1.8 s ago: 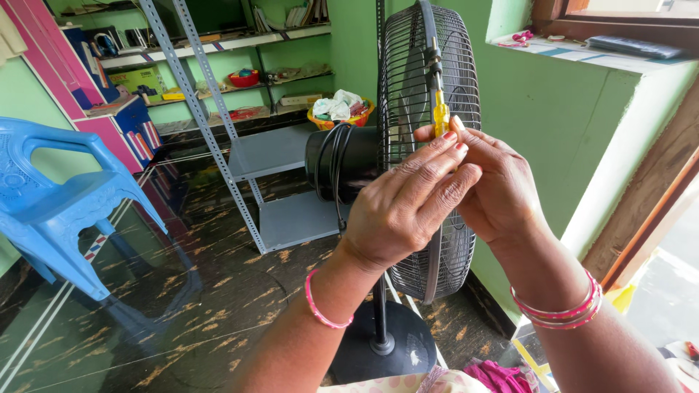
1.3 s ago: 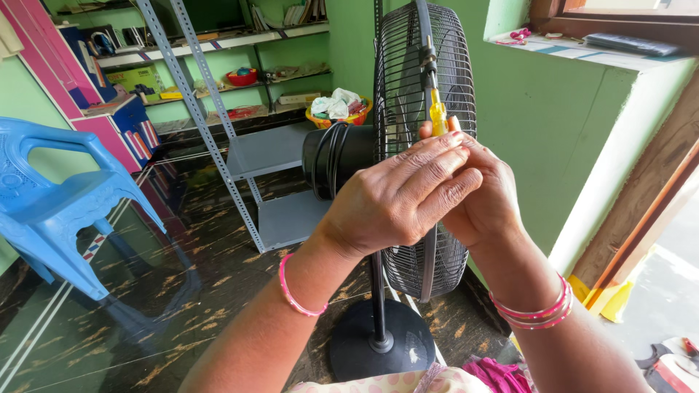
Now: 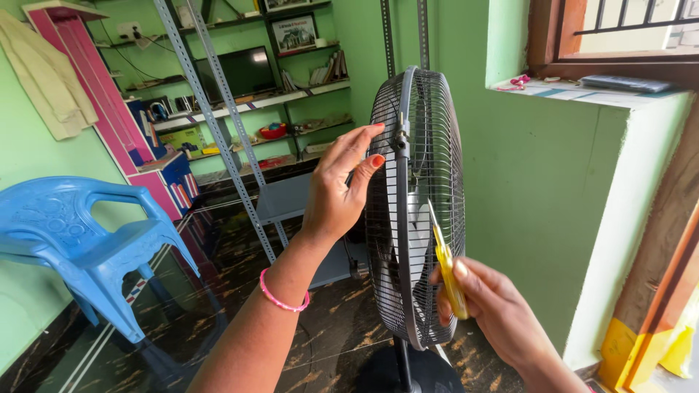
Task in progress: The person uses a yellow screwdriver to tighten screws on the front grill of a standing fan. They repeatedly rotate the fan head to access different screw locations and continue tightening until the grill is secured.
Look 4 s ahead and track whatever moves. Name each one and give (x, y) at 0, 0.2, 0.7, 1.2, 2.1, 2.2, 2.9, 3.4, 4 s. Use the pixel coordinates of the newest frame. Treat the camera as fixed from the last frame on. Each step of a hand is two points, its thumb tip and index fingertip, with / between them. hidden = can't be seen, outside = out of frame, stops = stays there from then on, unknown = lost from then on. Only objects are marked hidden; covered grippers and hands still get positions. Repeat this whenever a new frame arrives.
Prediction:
yellow screwdriver: (444, 258) (463, 291) (489, 345) (505, 347) (507, 338) (508, 338) (509, 338) (506, 340) (497, 341)
black standing fan: (415, 207) (415, 207) (422, 210) (435, 209) (430, 206) (430, 205) (403, 211) (401, 212) (397, 215)
left hand: (380, 155)/(379, 125) (384, 150)/(391, 119) (379, 146)/(389, 122) (370, 145)/(379, 129) (390, 213)/(365, 164) (398, 245)/(363, 193) (330, 280)/(296, 219) (358, 323)/(288, 262) (350, 334)/(313, 281)
right hand: (461, 264)/(433, 282) (478, 298)/(455, 308) (496, 347)/(488, 360) (511, 357)/(503, 362) (514, 350)/(507, 356) (516, 349)/(508, 355) (520, 351)/(511, 358) (514, 352)/(506, 358) (504, 352)/(498, 359)

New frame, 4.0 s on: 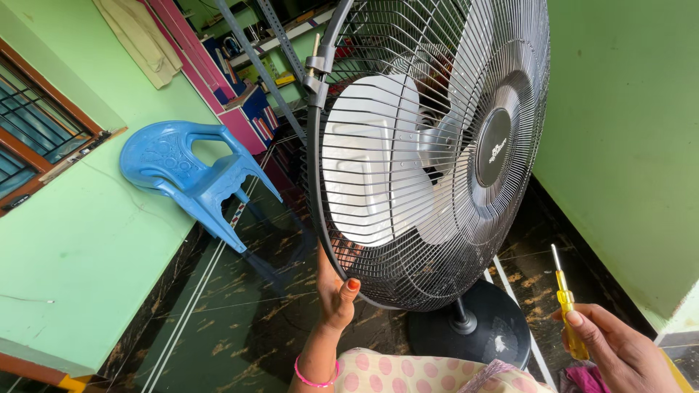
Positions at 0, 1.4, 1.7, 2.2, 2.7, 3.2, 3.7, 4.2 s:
yellow screwdriver: (566, 299) (578, 291) (597, 289) (596, 288) (588, 287) stops
black standing fan: (431, 147) (431, 136) (431, 131) (425, 134) (423, 130) (421, 130) stops
left hand: (355, 281)/(330, 224) (372, 281)/(335, 269) (422, 260)/(422, 236) (406, 249)/(415, 235) (404, 253)/(414, 240) (405, 252)/(413, 242) stops
right hand: (571, 313)/(566, 318) (584, 308)/(576, 311) (599, 301)/(594, 307) (594, 301)/(593, 308) (585, 301)/(590, 304) (581, 303)/(586, 307) stops

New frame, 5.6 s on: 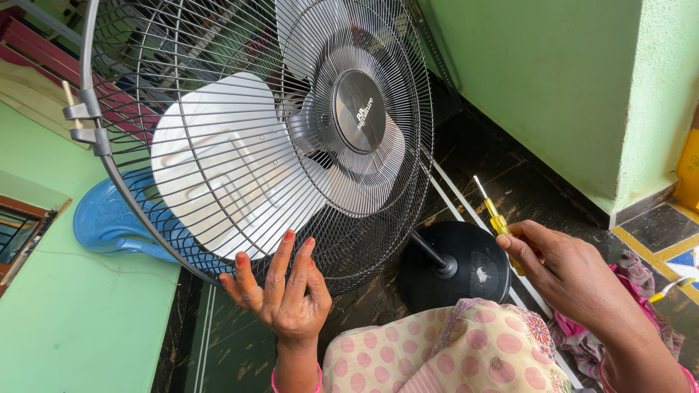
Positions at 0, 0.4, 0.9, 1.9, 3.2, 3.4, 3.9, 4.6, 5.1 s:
yellow screwdriver: (498, 223) (499, 221) (498, 218) (498, 219) (522, 237) (523, 238) (352, 200) (112, 193) (124, 187)
black standing fan: (284, 128) (279, 127) (276, 127) (274, 127) (307, 127) (299, 133) (261, 143) (239, 150) (193, 172)
left hand: (311, 254)/(313, 243) (309, 255)/(312, 245) (307, 256)/(308, 245) (306, 258)/(308, 248) (295, 271)/(207, 251) (301, 273)/(220, 237) (295, 274)/(215, 244) (281, 294)/(198, 253) (192, 278)/(130, 248)
right hand: (497, 242)/(509, 246) (496, 239)/(511, 248) (495, 235)/(510, 243) (496, 236)/(511, 242) (531, 254)/(531, 244) (533, 249)/(534, 234) (374, 229)/(370, 195) (144, 216)/(109, 209) (168, 216)/(120, 212)

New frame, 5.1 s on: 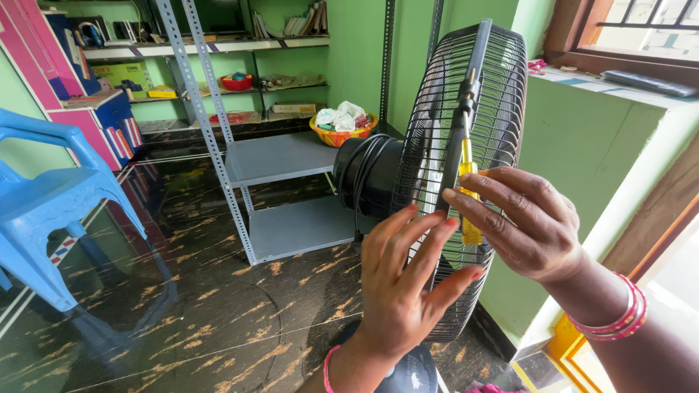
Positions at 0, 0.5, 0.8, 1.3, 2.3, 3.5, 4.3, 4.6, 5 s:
yellow screwdriver: (467, 172) (466, 168) (479, 163) (504, 162) (506, 156) (499, 163) (516, 165) (517, 164) (504, 160)
black standing fan: (450, 183) (468, 184) (468, 184) (468, 184) (468, 184) (468, 184) (464, 187) (461, 182) (460, 188)
left hand: (478, 274)/(444, 223) (475, 228)/(452, 231) (464, 217)/(449, 208) (528, 219)/(489, 227) (484, 207)/(497, 185) (535, 231)/(498, 219) (474, 107)/(505, 68) (476, 110)/(506, 69) (463, 115)/(502, 68)
right hand: (467, 212)/(455, 189) (469, 221)/(455, 179) (467, 199)/(474, 169) (475, 184)/(514, 174) (487, 191)/(506, 165) (501, 183)/(500, 194) (513, 182)/(530, 188) (506, 178)/(535, 197) (495, 167)/(511, 192)

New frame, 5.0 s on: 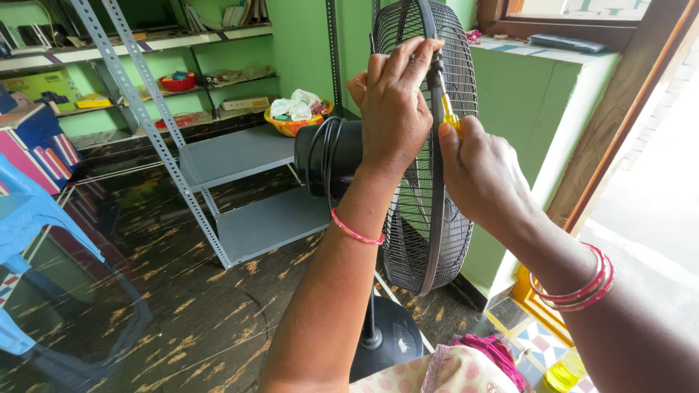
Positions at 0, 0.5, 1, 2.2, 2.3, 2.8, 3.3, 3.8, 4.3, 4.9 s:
yellow screwdriver: (451, 120) (456, 118) (460, 115) (461, 115) (459, 115) (448, 110) (457, 126) (465, 122) (470, 120) (448, 104)
left hand: (411, 85)/(438, 38) (414, 86)/(440, 40) (414, 89)/(442, 41) (413, 88)/(433, 41) (412, 88)/(435, 41) (399, 99)/(418, 72) (406, 97)/(430, 54) (409, 96)/(434, 44) (408, 97)/(435, 43) (410, 90)/(431, 39)
right hand: (444, 127)/(460, 148) (471, 113)/(461, 137) (472, 106)/(447, 118) (471, 101)/(458, 132) (475, 109)/(460, 134) (456, 118)/(460, 134) (447, 140)/(468, 124) (460, 128)/(482, 142) (458, 124)/(481, 130) (451, 109)/(455, 129)

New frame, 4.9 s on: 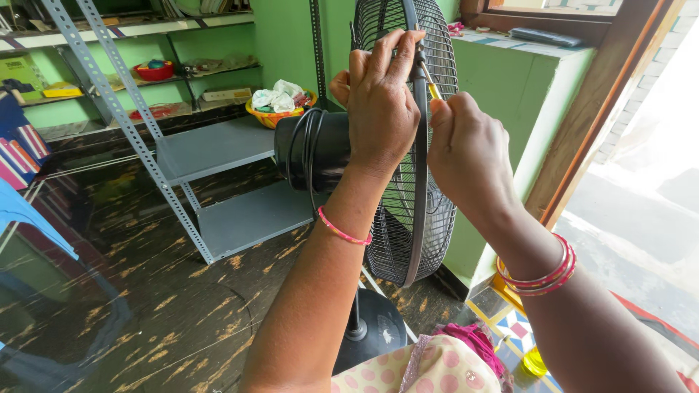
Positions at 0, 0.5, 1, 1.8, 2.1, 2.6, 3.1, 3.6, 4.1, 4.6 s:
yellow screwdriver: (436, 96) (445, 106) (434, 96) (463, 112) (453, 115) (454, 112) (455, 109) (441, 112) (447, 114) (441, 113)
left hand: (398, 81)/(418, 30) (401, 81)/(420, 29) (413, 81)/(423, 34) (395, 94)/(423, 37) (393, 94)/(421, 36) (394, 94)/(421, 36) (393, 92)/(421, 37) (395, 92)/(421, 36) (393, 89)/(420, 34) (398, 86)/(418, 29)
right hand: (439, 101)/(442, 121) (458, 95)/(441, 117) (447, 109)/(458, 109) (460, 127)/(468, 105) (451, 131)/(457, 107) (450, 130)/(459, 103) (456, 130)/(460, 96) (453, 143)/(462, 103) (443, 123)/(453, 113) (439, 120)/(443, 120)

